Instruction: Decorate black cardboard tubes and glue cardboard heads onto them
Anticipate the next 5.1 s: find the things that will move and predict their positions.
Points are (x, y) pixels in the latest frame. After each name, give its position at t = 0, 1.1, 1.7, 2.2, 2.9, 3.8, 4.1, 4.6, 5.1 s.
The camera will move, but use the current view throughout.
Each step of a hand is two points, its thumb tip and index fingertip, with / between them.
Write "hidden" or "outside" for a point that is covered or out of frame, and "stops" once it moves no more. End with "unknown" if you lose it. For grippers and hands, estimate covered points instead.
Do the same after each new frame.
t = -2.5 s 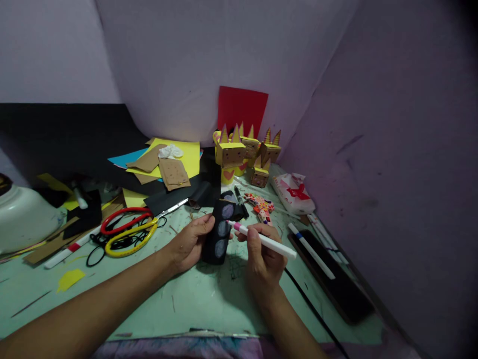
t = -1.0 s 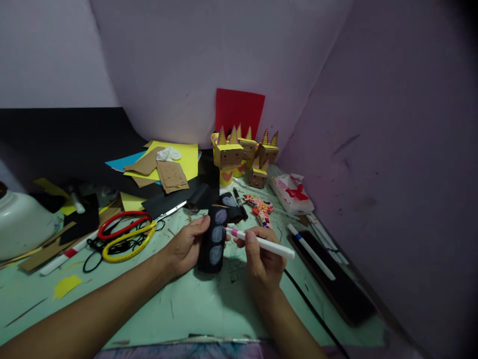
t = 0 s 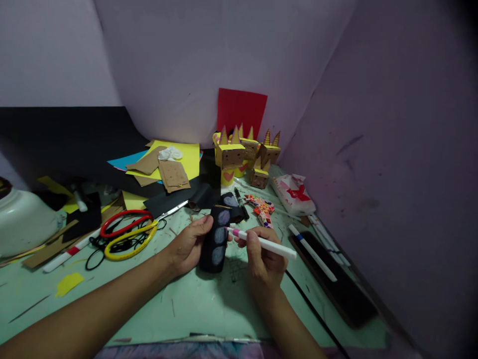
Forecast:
right hand: (250, 234)/(244, 238) (248, 235)/(242, 239) (242, 238)/(237, 244) (249, 233)/(245, 239) (249, 235)/(245, 241) (242, 239)/(237, 243) (247, 235)/(244, 241) stops

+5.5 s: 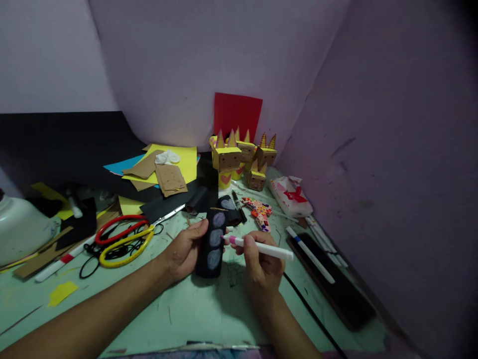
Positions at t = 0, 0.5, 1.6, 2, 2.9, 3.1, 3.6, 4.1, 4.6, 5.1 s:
white marker with pink band: (258, 247) (260, 248) (256, 248) (258, 247) (251, 247) stops
right hand: (246, 238)/(241, 246) (250, 238)/(244, 246) (244, 240)/(239, 246) (246, 240)/(240, 245) (239, 243)/(233, 244) (240, 243)/(234, 247) (236, 245)/(231, 248) (238, 244)/(232, 250) (237, 244)/(231, 247) (240, 242)/(235, 248)

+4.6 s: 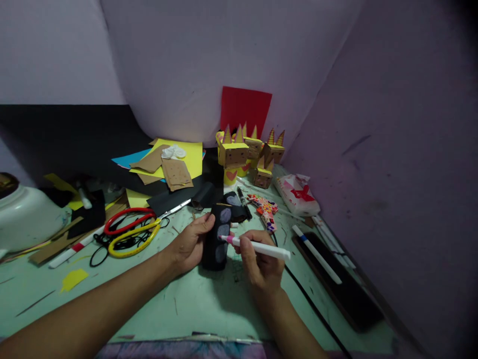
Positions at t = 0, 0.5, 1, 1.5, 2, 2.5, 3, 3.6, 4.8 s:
white marker with pink band: (256, 246) (258, 245) (262, 244) (262, 244) (262, 242) (265, 242) (260, 243) (267, 246) (263, 243)
right hand: (243, 240)/(238, 243) (247, 238)/(242, 244) (250, 237)/(246, 243) (250, 236)/(246, 242) (249, 235)/(244, 238) (252, 234)/(246, 237) (247, 236)/(242, 239) (255, 235)/(249, 241) (251, 235)/(246, 242)

